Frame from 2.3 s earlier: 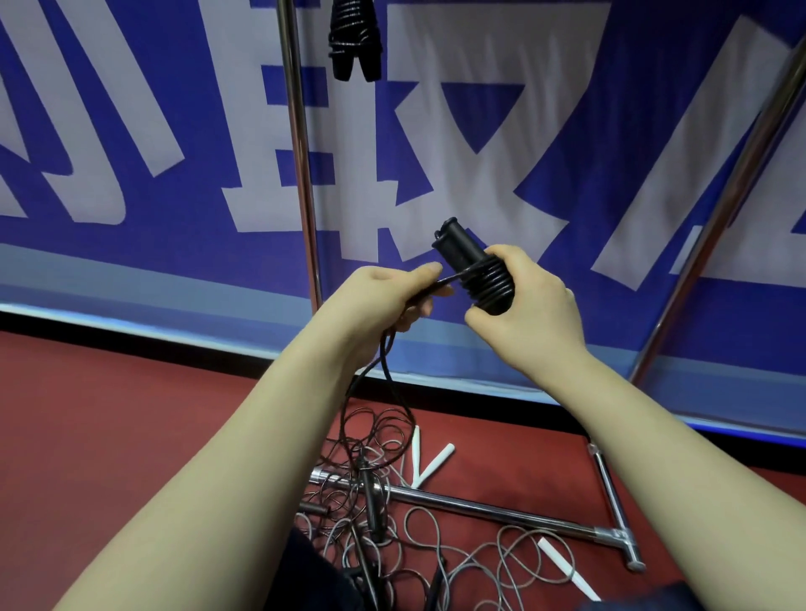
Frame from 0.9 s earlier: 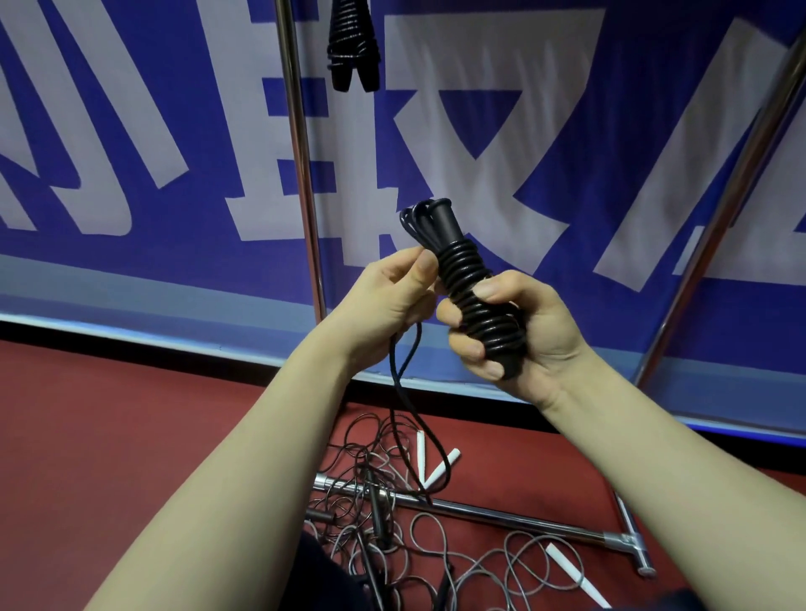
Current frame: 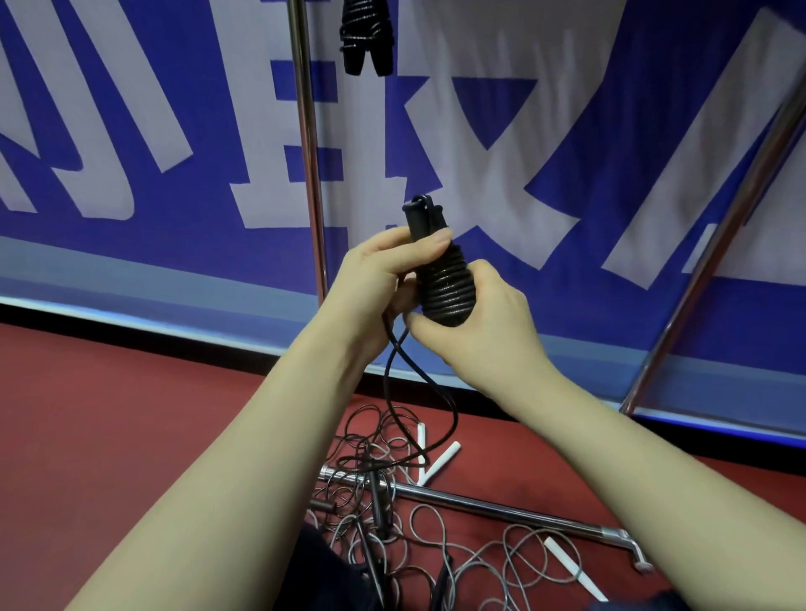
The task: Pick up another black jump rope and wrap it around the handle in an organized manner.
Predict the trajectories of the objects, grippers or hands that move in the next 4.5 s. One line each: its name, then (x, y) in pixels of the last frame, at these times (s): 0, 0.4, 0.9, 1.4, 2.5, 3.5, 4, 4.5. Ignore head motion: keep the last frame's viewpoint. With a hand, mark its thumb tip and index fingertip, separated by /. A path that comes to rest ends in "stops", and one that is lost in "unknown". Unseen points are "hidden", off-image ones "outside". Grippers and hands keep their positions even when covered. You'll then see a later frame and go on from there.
black jump rope: (441, 271) (441, 286) (444, 275) (453, 281) (472, 282) (474, 301) (498, 313) (455, 274)
left hand: (446, 242)/(452, 243) (438, 247)/(444, 245) (445, 224)/(454, 237) (447, 237)/(452, 247) (453, 248)/(473, 228) (466, 273)/(431, 301) (473, 254)/(478, 274) (458, 228)/(432, 262)
right hand: (405, 314)/(441, 294) (412, 329)/(426, 300) (410, 311)/(431, 304) (425, 325)/(437, 314) (461, 349)/(435, 288) (458, 343)/(464, 296) (522, 345)/(422, 288) (427, 319)/(463, 249)

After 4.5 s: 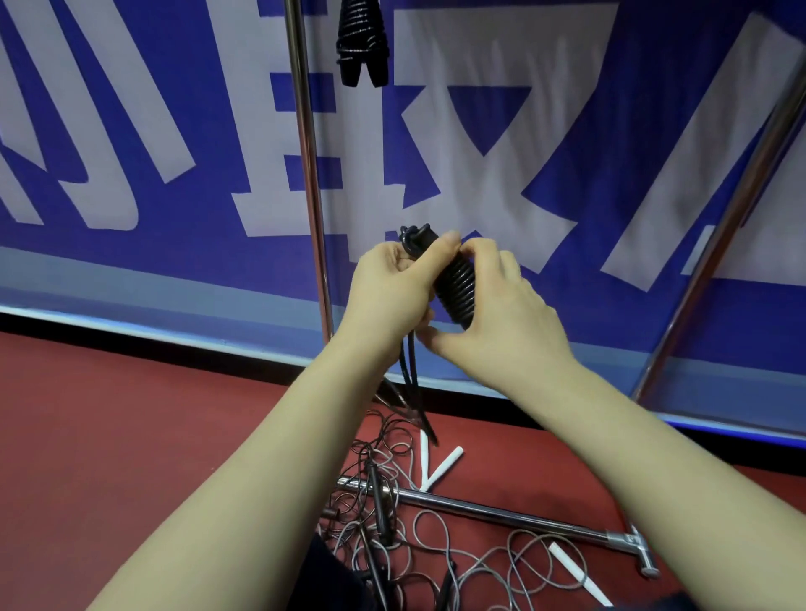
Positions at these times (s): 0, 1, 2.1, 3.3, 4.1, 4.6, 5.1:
black jump rope: (451, 280) (479, 278) (470, 282) (473, 278) (502, 313) (484, 287) (486, 297)
left hand: (453, 235)/(428, 268) (447, 229)/(457, 250) (450, 253)/(468, 240) (461, 242)/(450, 286) (483, 259)/(482, 280) (467, 248)/(441, 306) (473, 258)/(465, 286)
right hand: (424, 324)/(459, 255) (511, 291)/(448, 287) (461, 320)/(455, 293) (471, 312)/(456, 255) (529, 346)/(452, 307) (461, 318)/(464, 268) (459, 317)/(482, 260)

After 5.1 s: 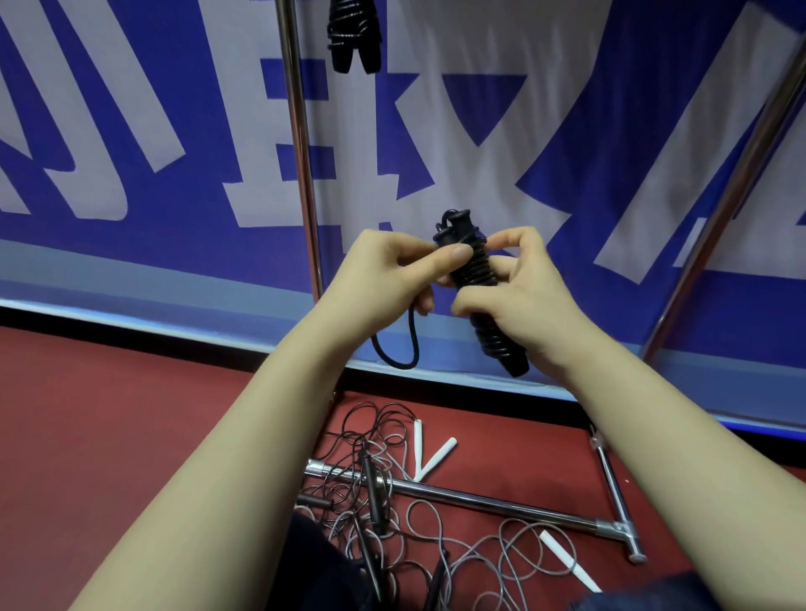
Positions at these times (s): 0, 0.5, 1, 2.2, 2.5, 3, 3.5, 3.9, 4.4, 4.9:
black jump rope: (479, 287) (471, 304) (473, 315) (467, 287) (449, 282) (425, 277) (418, 286) (416, 275) (434, 243) (442, 264)
left hand: (466, 248)/(457, 276) (457, 263)/(468, 251) (472, 277)/(453, 283) (461, 212)/(473, 226) (450, 211)/(449, 227) (420, 214)/(455, 241) (422, 223)/(478, 230) (424, 213)/(439, 227) (450, 231)/(436, 162) (484, 233)/(448, 204)
right hand: (451, 307)/(475, 251) (491, 321)/(424, 284) (457, 230)/(418, 280) (477, 197)/(471, 218) (474, 230)/(444, 198) (502, 174)/(494, 181) (523, 190)/(516, 180) (443, 216)/(443, 181) (457, 200)/(453, 188) (484, 180)/(475, 169)

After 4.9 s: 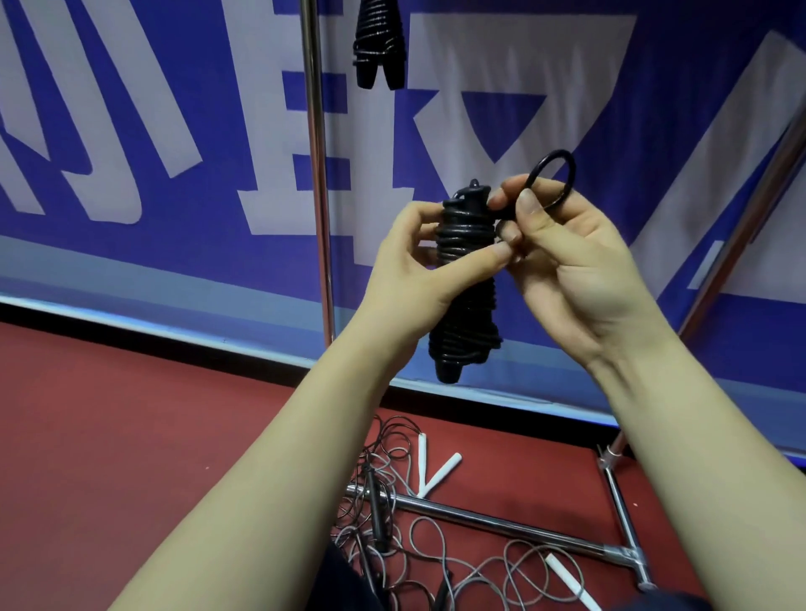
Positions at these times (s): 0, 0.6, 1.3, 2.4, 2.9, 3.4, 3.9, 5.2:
black jump rope: (466, 283) (466, 286) (450, 282) (432, 295) (439, 309) (449, 334) (439, 314) (440, 322)
left hand: (510, 255)/(473, 223) (505, 233)/(482, 191) (432, 188)/(495, 210) (450, 207)/(466, 188) (455, 244)/(476, 214) (478, 258)/(496, 243) (445, 216)/(469, 230) (463, 216)/(485, 232)
right hand: (513, 201)/(504, 191) (529, 193)/(541, 176) (521, 176)/(524, 161) (472, 226)/(476, 223) (478, 244)/(480, 246) (479, 269)/(483, 272) (478, 245)/(474, 245) (474, 248)/(480, 238)

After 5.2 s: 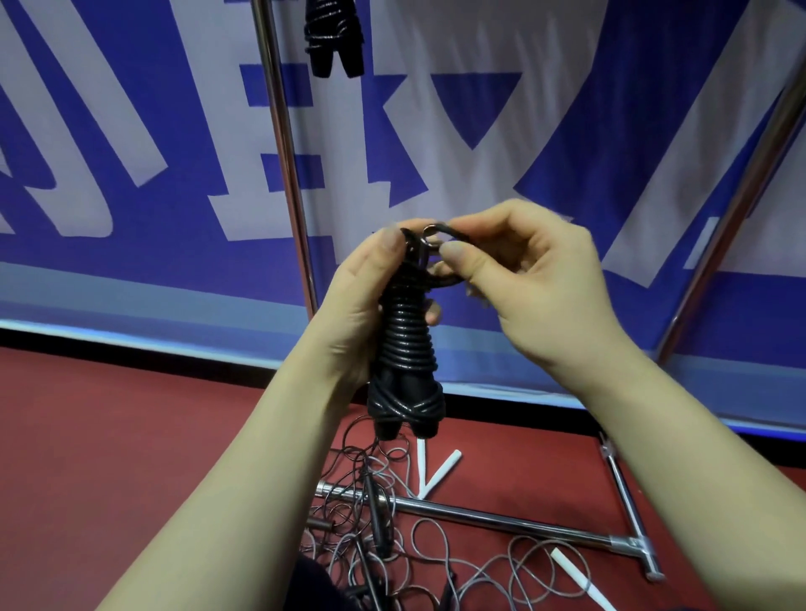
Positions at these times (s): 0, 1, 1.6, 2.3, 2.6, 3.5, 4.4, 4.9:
black jump rope: (407, 335) (415, 323) (416, 320) (415, 328) (421, 325) (437, 324) (473, 321) (493, 311)
left hand: (417, 218)/(451, 230) (412, 207)/(435, 235) (416, 215)/(444, 234) (405, 224)/(437, 248) (410, 224)/(445, 248) (427, 220)/(453, 248) (441, 259)/(440, 260) (441, 256)/(450, 260)
right hand: (441, 249)/(445, 239) (458, 244)/(464, 269) (455, 256)/(454, 272) (448, 265)/(425, 251) (447, 264)/(436, 250) (448, 253)/(462, 261) (439, 243)/(433, 277) (493, 222)/(482, 260)

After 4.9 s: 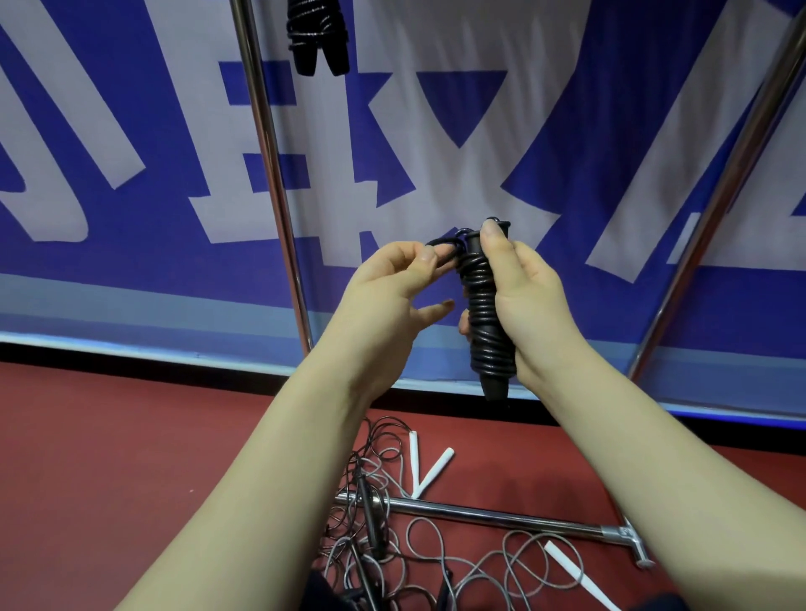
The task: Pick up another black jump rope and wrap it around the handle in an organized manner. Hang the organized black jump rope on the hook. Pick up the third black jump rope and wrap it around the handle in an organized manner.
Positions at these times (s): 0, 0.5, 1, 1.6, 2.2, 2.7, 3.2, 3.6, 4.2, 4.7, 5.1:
black jump rope: (486, 311) (499, 325) (438, 377) (414, 257) outside outside outside hidden hidden hidden hidden
black jump rope: (445, 591) (445, 591) (445, 591) (445, 591) (445, 591) (445, 591) (445, 591) (445, 591) (445, 591) (439, 522) (440, 544)
left hand: (432, 256)/(441, 260) (466, 276)/(446, 287) (424, 281)/(426, 280) (420, 127)/(420, 139) outside outside (399, 42)/(385, 27) (418, 423)/(402, 397) (421, 598)/(417, 597) outside (411, 537)/(411, 513)
right hand: (483, 222)/(473, 259) (490, 238)/(479, 272) (436, 342)/(429, 317) (429, 144)/(424, 137) outside outside (447, 71)/(450, 74) (466, 459)/(473, 442) outside/(471, 606) (449, 595)/(452, 598) (440, 538)/(438, 499)

